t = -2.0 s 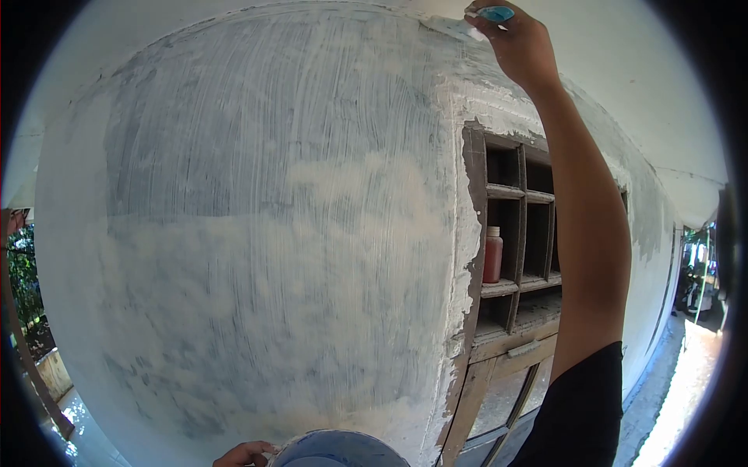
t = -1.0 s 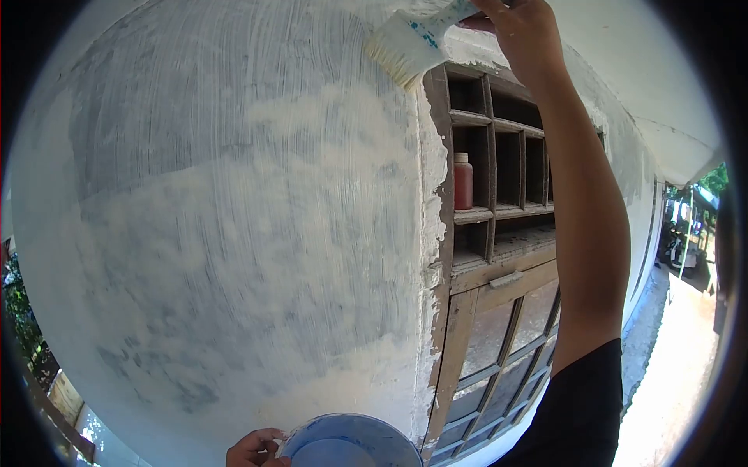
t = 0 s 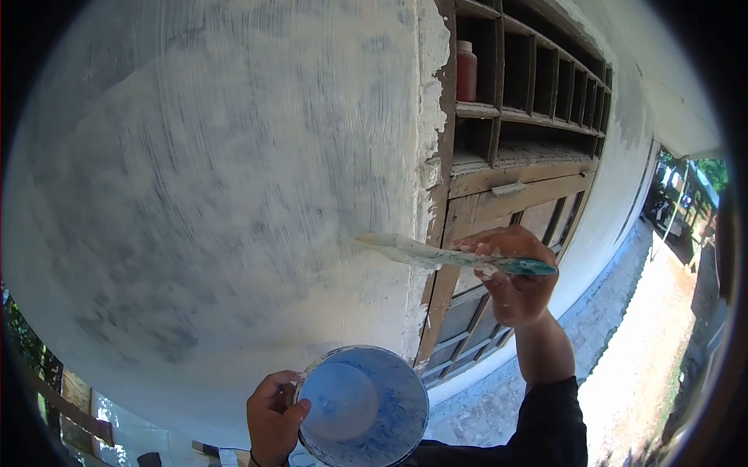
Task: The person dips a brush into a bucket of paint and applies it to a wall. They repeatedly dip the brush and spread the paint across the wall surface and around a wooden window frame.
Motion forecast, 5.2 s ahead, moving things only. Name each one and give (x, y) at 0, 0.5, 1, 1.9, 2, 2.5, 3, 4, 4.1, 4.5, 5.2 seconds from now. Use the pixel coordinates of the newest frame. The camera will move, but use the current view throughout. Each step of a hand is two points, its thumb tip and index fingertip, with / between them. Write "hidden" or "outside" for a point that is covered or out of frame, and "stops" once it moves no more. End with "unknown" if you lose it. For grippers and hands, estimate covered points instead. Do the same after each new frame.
wide paintbrush with teal handle: (438, 257) (407, 409) (378, 420) (371, 412) (374, 407) (379, 385) (379, 374) (402, 399) (399, 399) (388, 408) (417, 392)
small blue paint bucket: (361, 406) (365, 398) (361, 405) (342, 417) (343, 418) (342, 407) (347, 391) (380, 410) (379, 412) (369, 417) (369, 410)
left hand: (306, 406)/(298, 377) (322, 403)/(305, 375) (322, 417)/(305, 393) (301, 425)/(282, 402) (302, 423)/(283, 401) (298, 408)/(279, 385) (303, 394)/(283, 369) (340, 412)/(322, 386) (339, 414)/(322, 388) (330, 423)/(312, 400) (322, 415)/(308, 393)
right hand: (476, 278)/(482, 259) (442, 435)/(440, 424) (402, 433)/(396, 434) (397, 420)/(391, 406) (398, 413)/(396, 397) (408, 378)/(408, 365) (400, 371)/(401, 358) (419, 402)/(415, 390) (417, 403)/(414, 391) (406, 411)/(404, 400) (457, 380)/(463, 375)

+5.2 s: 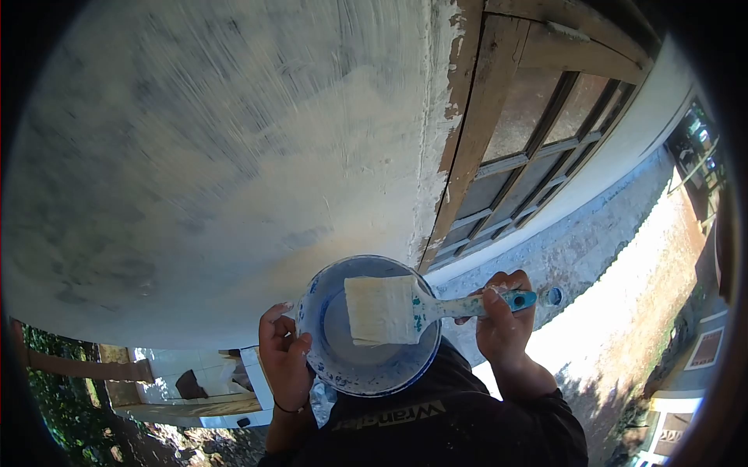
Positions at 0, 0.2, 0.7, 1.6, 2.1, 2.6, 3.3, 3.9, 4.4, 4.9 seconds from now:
wide paintbrush with teal handle: (432, 308) (446, 289) (433, 244) (469, 228) (432, 263) (490, 173) (570, 154) (449, 237) (415, 263) (417, 251)
small blue paint bucket: (369, 326) (348, 328) (308, 351) (307, 352) (305, 348) (307, 352) (321, 360) (318, 341) (308, 344) (301, 349)
left hand: (309, 337)/(289, 307) (285, 334)/(269, 302) (257, 345)/(248, 313) (253, 342)/(251, 313) (252, 340)/(250, 312) (256, 340)/(249, 312) (261, 353)/(249, 320) (263, 342)/(252, 313) (257, 339)/(253, 311) (251, 340)/(248, 310)
right hand: (490, 296)/(498, 288) (502, 303)/(501, 300) (469, 288)/(464, 282) (508, 279)/(506, 271) (459, 273)/(452, 279) (553, 233)/(545, 233) (678, 275)/(654, 253) (507, 271)/(505, 265) (436, 285)/(438, 286) (443, 262)/(437, 269)

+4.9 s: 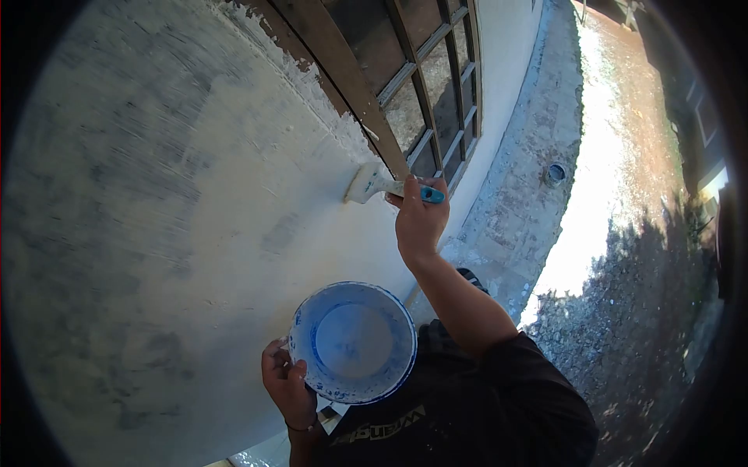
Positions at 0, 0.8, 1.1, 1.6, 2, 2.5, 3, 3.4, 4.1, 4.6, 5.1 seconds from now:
wide paintbrush with teal handle: (386, 186) (344, 239) (353, 359) (350, 321) (372, 306) (367, 236) (377, 184) (358, 206) (367, 210) (372, 224) (331, 16)
small blue paint bucket: (353, 343) (351, 341) (340, 343) (325, 331) (344, 311) (347, 303) (355, 269) (361, 254) (364, 245) (373, 241) (331, 275)
left hand: (302, 364)/(283, 340) (305, 363)/(281, 343) (300, 366)/(269, 347) (302, 359)/(265, 345) (317, 342)/(279, 329) (302, 336)/(269, 322) (288, 311)/(257, 290) (296, 290)/(264, 271) (304, 280)/(272, 260) (313, 275)/(280, 255) (227, 310)/(209, 275)
right hand: (413, 177)/(415, 188) (451, 224)/(434, 203) (393, 383)/(372, 372) (392, 341)/(373, 342) (416, 318)/(392, 326) (398, 187)/(395, 179) (413, 111)/(406, 97) (387, 177)/(378, 166) (371, 176)/(367, 163) (385, 218)/(371, 206) outside

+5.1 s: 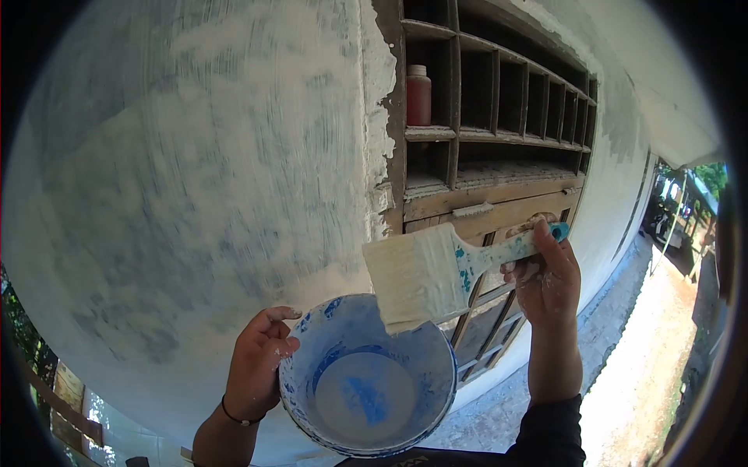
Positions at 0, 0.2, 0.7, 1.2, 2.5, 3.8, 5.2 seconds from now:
wide paintbrush with teal handle: (473, 262) (513, 141) outside hidden outside outside outside
small blue paint bucket: (367, 376) (345, 359) (255, 348) (221, 324) (231, 297) (246, 284) (258, 288)
left hand: (293, 342)/(297, 315) (255, 310)/(267, 285) (161, 311)/(171, 289) (133, 321)/(138, 300) (147, 313)/(149, 287) (165, 301)/(171, 277) (172, 299)/(170, 285)
right hand: (544, 223)/(530, 224) (601, 153)/(580, 144) unknown

